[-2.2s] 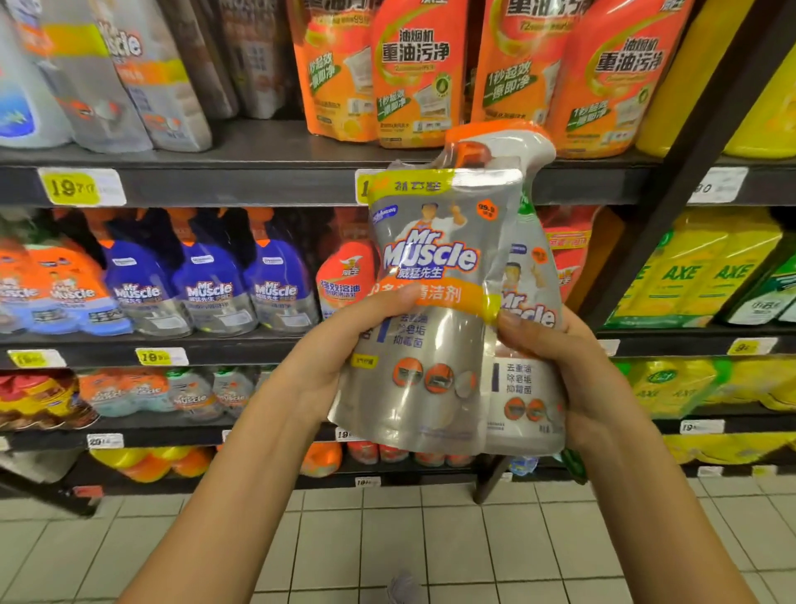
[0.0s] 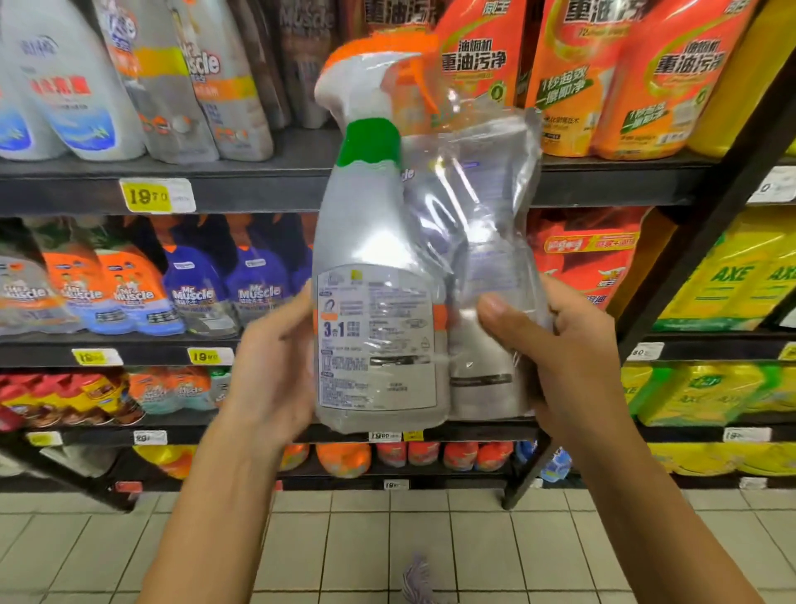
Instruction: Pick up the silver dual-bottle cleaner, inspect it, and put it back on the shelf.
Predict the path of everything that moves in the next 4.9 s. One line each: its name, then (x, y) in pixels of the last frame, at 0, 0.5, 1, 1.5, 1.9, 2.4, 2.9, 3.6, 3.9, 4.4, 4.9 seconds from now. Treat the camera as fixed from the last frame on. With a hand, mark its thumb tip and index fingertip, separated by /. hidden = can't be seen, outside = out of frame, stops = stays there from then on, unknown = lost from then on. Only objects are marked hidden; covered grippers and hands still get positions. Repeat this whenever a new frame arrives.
silver spray bottle and refill pouch pack: (425, 249) (426, 293) (423, 282) (412, 258) (340, 252) (269, 216) (453, 238) (344, 122) (333, 44) (340, 49) (342, 37)
left hand: (320, 275)/(366, 286) (375, 322)/(396, 321) (359, 313)/(389, 317) (330, 302)/(370, 301) (264, 308)/(300, 301) (201, 272)/(254, 251) (371, 314)/(272, 197) (322, 158)/(288, 103) (313, 83)/(271, 17) (327, 105)/(266, 46) (318, 139)/(283, 94)
right hand: (482, 304)/(474, 288) (460, 293)/(460, 309) (466, 306)/(467, 294) (499, 302)/(472, 282) (375, 286)/(391, 255) (289, 324)/(338, 213) (471, 304)/(440, 251) (373, 134)/(382, 99) (361, 74)/(378, 22) (369, 75)/(401, 16) (360, 74)/(408, 15)

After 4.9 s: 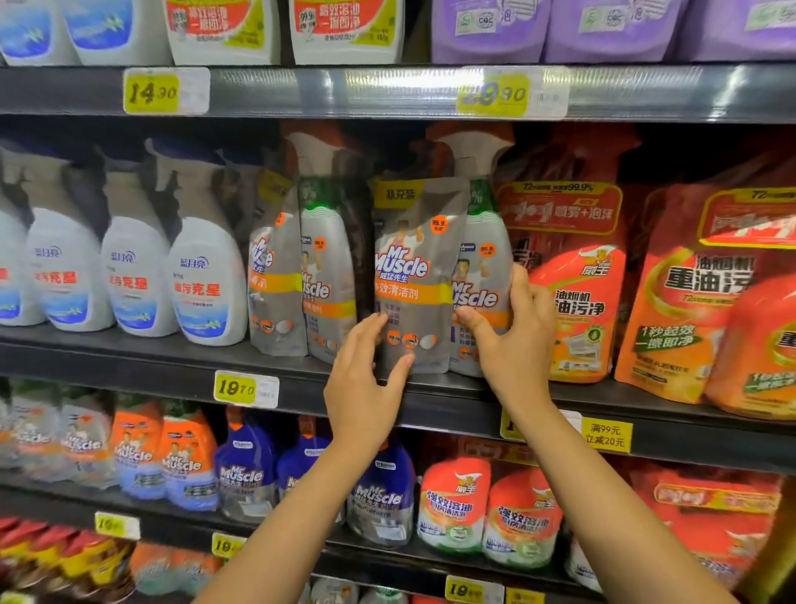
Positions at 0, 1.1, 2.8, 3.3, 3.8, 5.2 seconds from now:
silver spray bottle and refill pouch pack: (442, 268) (408, 291) stops
silver spray bottle and refill pouch pack: (302, 264) (327, 259) (297, 511) (304, 548) (300, 536) (336, 410)
left hand: (410, 355)/(384, 314) (252, 335)/(247, 299) (248, 507)/(268, 504) unknown
right hand: (460, 306)/(508, 264) (290, 308)/(352, 277) (307, 555)/(321, 533) (327, 587)/(320, 584) outside/(309, 549) (277, 520)/(315, 430)

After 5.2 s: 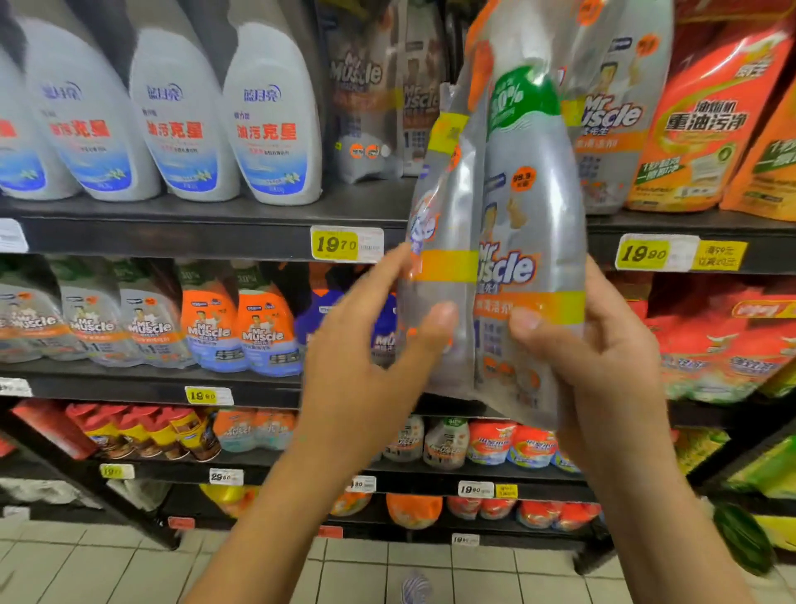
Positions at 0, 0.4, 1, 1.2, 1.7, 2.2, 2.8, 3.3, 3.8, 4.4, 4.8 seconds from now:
silver spray bottle and refill pouch pack: (495, 237) (373, 228) (399, 304) (411, 296) (410, 296) (455, 278) (471, 264) (493, 210) (349, 234) (413, 261) (413, 98)
left hand: (454, 312)/(425, 240) (388, 329)/(426, 284) (313, 289)/(371, 298) (358, 314)/(394, 300) (379, 331)/(379, 297) (396, 327)/(385, 258) (367, 304)/(394, 273) (406, 266)/(421, 239) (355, 320)/(380, 267) (359, 284)/(346, 324) (381, 163)/(351, 99)
right hand: (503, 322)/(507, 245) (421, 328)/(415, 301) (435, 328)/(425, 244) (452, 319)/(450, 266) (424, 352)/(452, 261) (497, 279)/(481, 280) (520, 355)/(487, 261) (462, 336)/(530, 177) (443, 333)/(432, 247) (467, 277)/(448, 259) (434, 131)/(437, 126)

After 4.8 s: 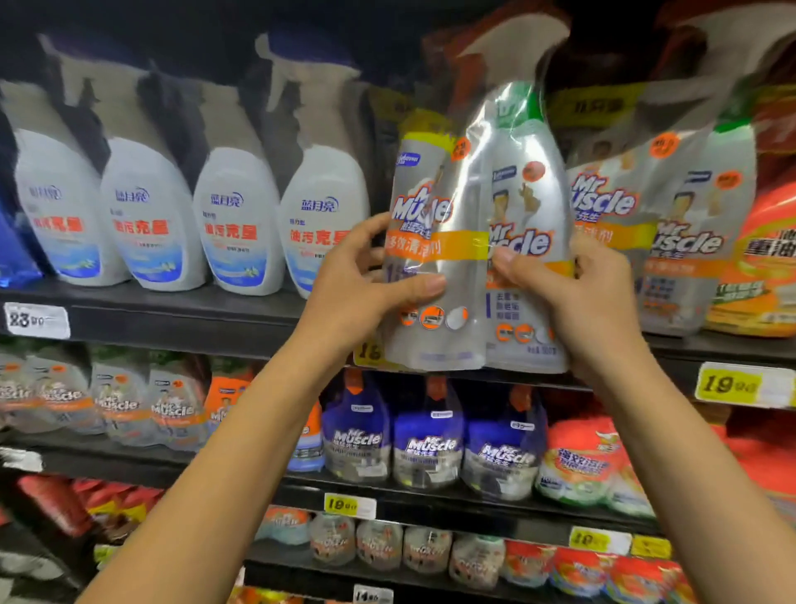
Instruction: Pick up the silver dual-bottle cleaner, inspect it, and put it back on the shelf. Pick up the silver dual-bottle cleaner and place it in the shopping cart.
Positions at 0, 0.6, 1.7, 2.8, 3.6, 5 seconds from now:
silver spray bottle and refill pouch pack: (479, 224) (466, 199) hidden hidden hidden hidden
silver dual-bottle cleaner pack: (37, 392) (37, 392) (37, 392) (37, 392) (33, 379) outside
left hand: (442, 288)/(412, 219) (431, 250)/(402, 209) outside outside outside outside
right hand: (500, 257)/(501, 250) (459, 245)/(518, 214) outside (25, 486)/(45, 453) (20, 394)/(67, 373) outside

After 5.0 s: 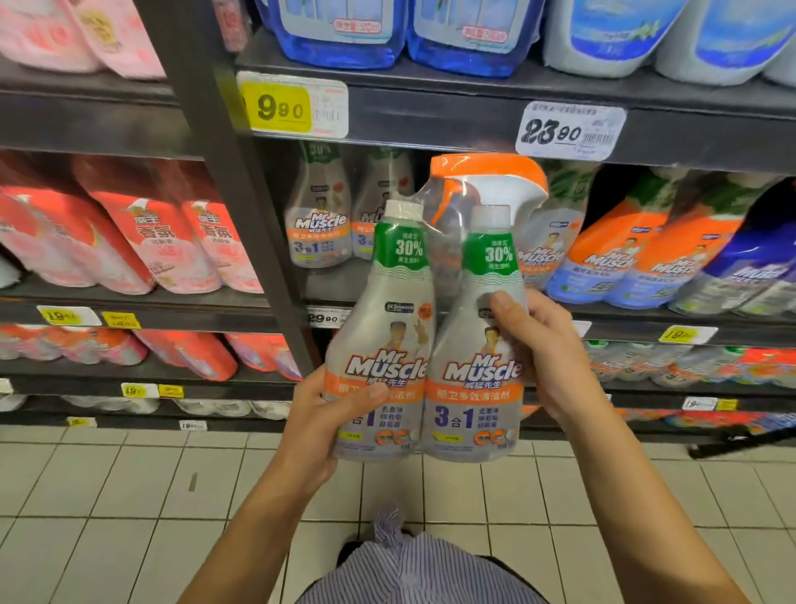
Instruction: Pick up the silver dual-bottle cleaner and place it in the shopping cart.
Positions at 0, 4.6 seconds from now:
silver dual-bottle cleaner pack: (427, 336) (589, 277)
left hand: (391, 401)/(387, 365) (497, 360)/(505, 279)
right hand: (487, 301)/(475, 293) (602, 380)/(638, 308)

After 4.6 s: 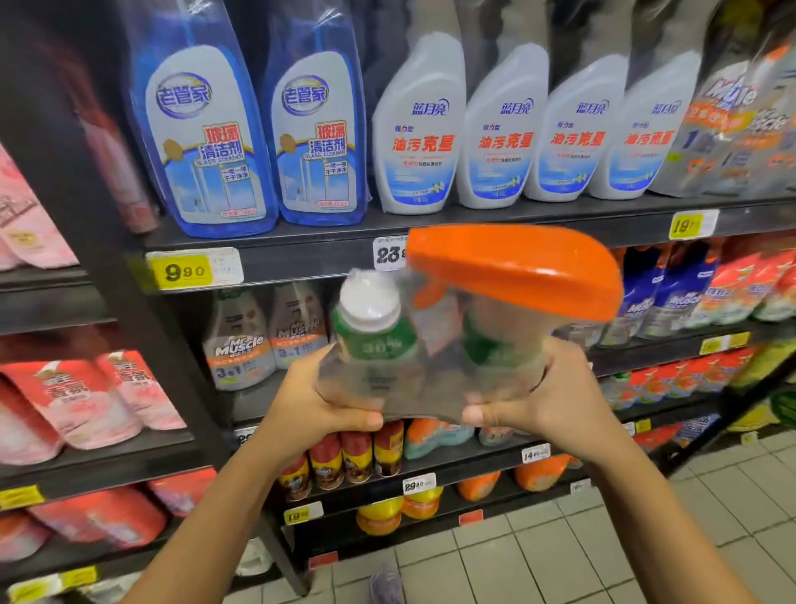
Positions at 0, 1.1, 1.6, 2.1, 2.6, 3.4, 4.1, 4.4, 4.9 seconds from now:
silver dual-bottle cleaner pack: (442, 349) (322, 363) (324, 399) (305, 400) (289, 395) (205, 457) (300, 418) (290, 376) (290, 353)
left hand: (387, 431)/(383, 364) (318, 378)/(325, 329) (239, 363)/(274, 347) (231, 355)/(253, 348) (206, 362)/(223, 336) (164, 421)/(192, 419) (271, 497)/(260, 462) (269, 445)/(262, 437) (270, 412)/(260, 411)
right hand: (463, 425)/(469, 365) (377, 408)/(383, 312) (352, 375)/(360, 357) (337, 381)/(340, 359) (342, 412)/(348, 382) (265, 481)/(248, 412) (316, 411)/(321, 381) (302, 377)/(313, 348) (304, 365)/(319, 329)

